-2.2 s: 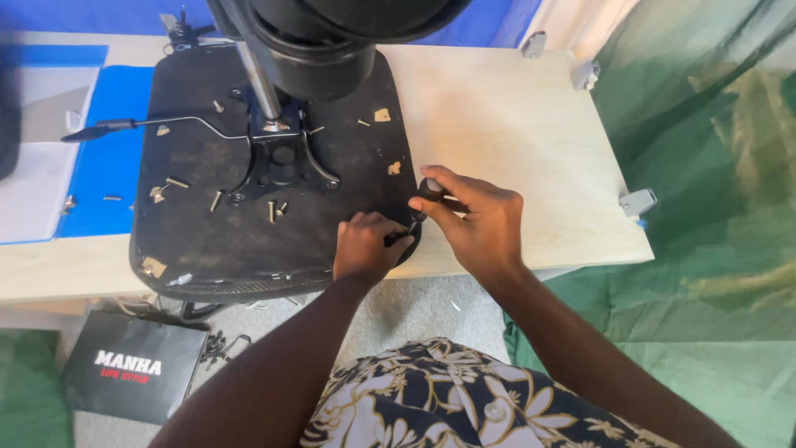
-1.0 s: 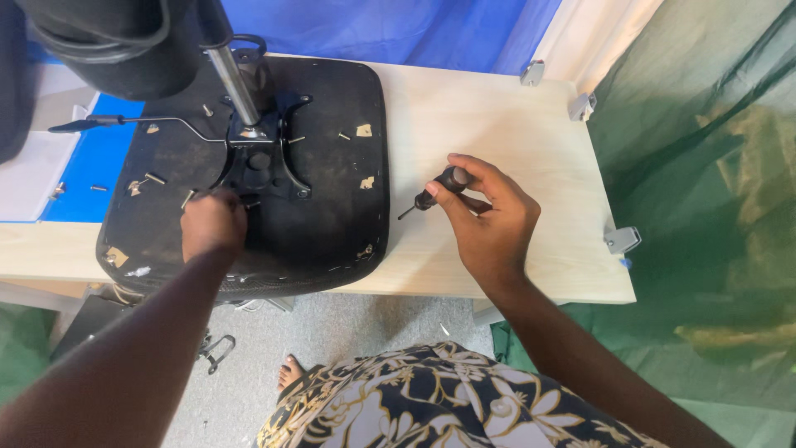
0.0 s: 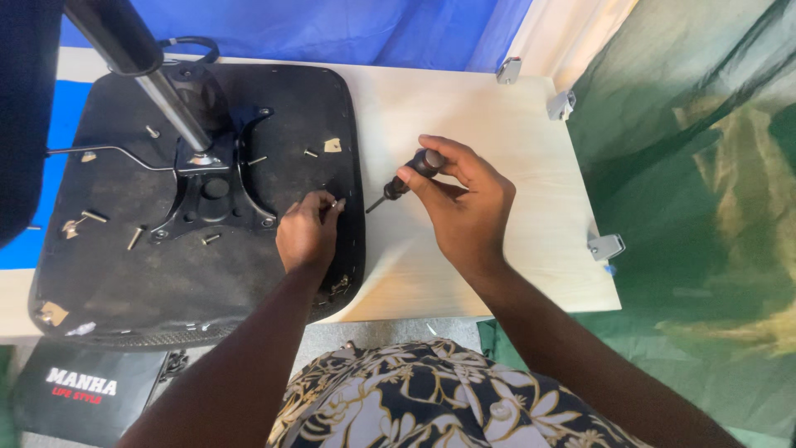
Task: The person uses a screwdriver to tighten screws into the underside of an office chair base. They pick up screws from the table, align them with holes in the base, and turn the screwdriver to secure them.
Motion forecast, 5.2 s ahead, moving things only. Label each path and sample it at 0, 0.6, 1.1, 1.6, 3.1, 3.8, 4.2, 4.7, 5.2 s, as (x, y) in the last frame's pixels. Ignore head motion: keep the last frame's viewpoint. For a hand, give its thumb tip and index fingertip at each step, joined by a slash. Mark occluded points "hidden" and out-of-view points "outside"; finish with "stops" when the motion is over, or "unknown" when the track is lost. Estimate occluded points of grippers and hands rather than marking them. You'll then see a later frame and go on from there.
black and red screwdriver: (407, 178) (363, 159) (371, 161) (369, 158) (356, 153) stops
silver screw: (337, 205) (340, 201) (347, 206) stops
left hand: (341, 205)/(332, 204) (346, 208)/(335, 196) (350, 212)/(339, 208) (352, 210)/(342, 208) (358, 213)/(347, 215) stops
right hand: (406, 174)/(421, 140) (359, 155)/(365, 120) (368, 155)/(374, 120) (362, 149)/(366, 114) (350, 146)/(339, 116) (350, 136)/(331, 111) (353, 133)/(335, 104) (346, 141)/(332, 122) (348, 141)/(331, 120)

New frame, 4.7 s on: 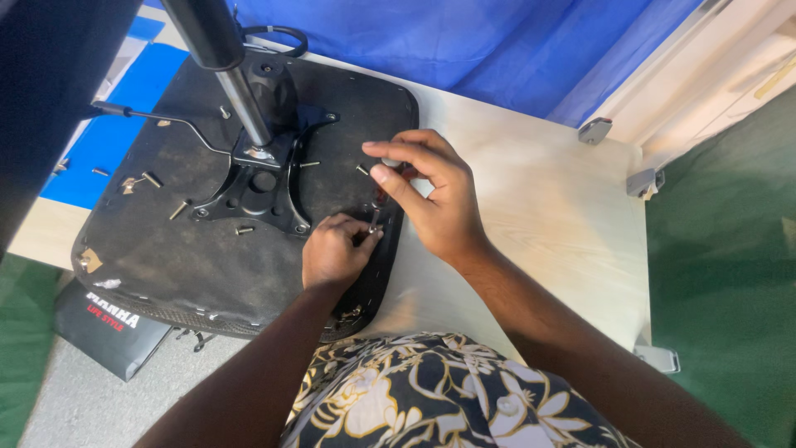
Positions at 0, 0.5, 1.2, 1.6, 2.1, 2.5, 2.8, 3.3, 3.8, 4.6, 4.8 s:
right hand: (379, 170)/(368, 147) (380, 171)/(367, 146) (387, 163)/(367, 143) (388, 167)/(377, 129) (374, 172)/(367, 146) (380, 169)/(371, 142) (383, 161)/(369, 132) (378, 168)/(371, 140) (384, 158)/(368, 129) stops

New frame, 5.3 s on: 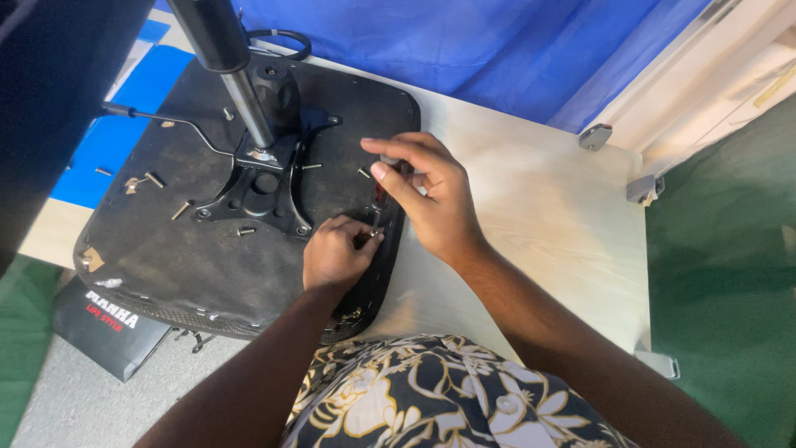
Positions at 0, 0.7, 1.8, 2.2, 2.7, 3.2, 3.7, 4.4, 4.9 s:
right hand: (378, 171)/(367, 144) (398, 161)/(377, 134) (381, 169)/(372, 140) (389, 164)/(371, 139) (386, 165)/(373, 136) (380, 171)/(375, 144) (383, 169)/(376, 144) (385, 166)/(376, 134) (379, 173)/(370, 145)

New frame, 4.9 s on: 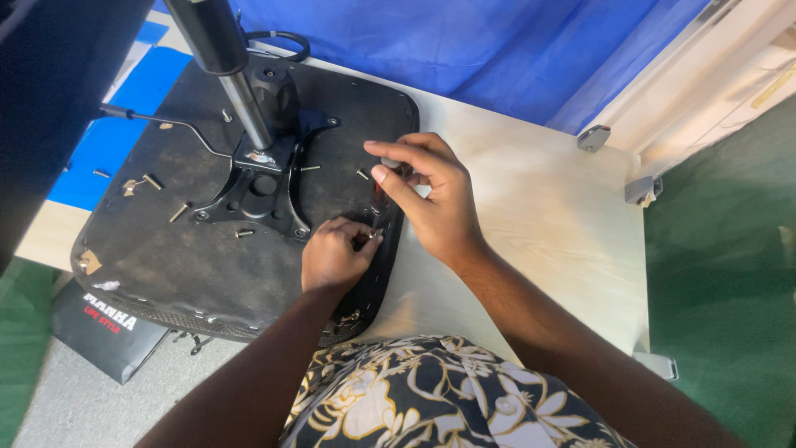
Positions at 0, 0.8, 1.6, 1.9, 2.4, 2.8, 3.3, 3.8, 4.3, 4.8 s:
right hand: (379, 174)/(370, 146) (383, 170)/(375, 133) (391, 165)/(380, 139) (402, 166)/(381, 146) (389, 169)/(375, 139) (389, 171)/(374, 144) (376, 176)/(365, 153) (392, 164)/(376, 143) (398, 169)/(380, 145) (386, 169)/(379, 143)

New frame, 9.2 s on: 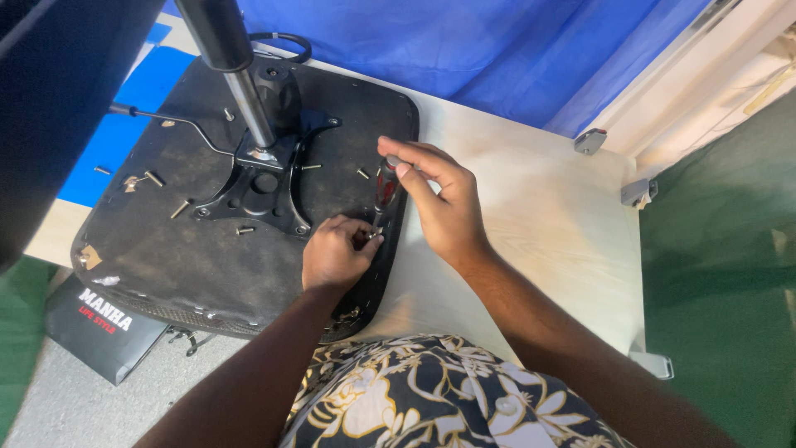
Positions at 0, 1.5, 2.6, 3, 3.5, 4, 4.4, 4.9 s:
right hand: (398, 167)/(383, 140) (384, 181)/(378, 152) (387, 171)/(371, 148) (391, 178)/(373, 149) (381, 185)/(375, 152) (380, 186)/(378, 156) (381, 186)/(377, 157) (376, 195)/(374, 166)

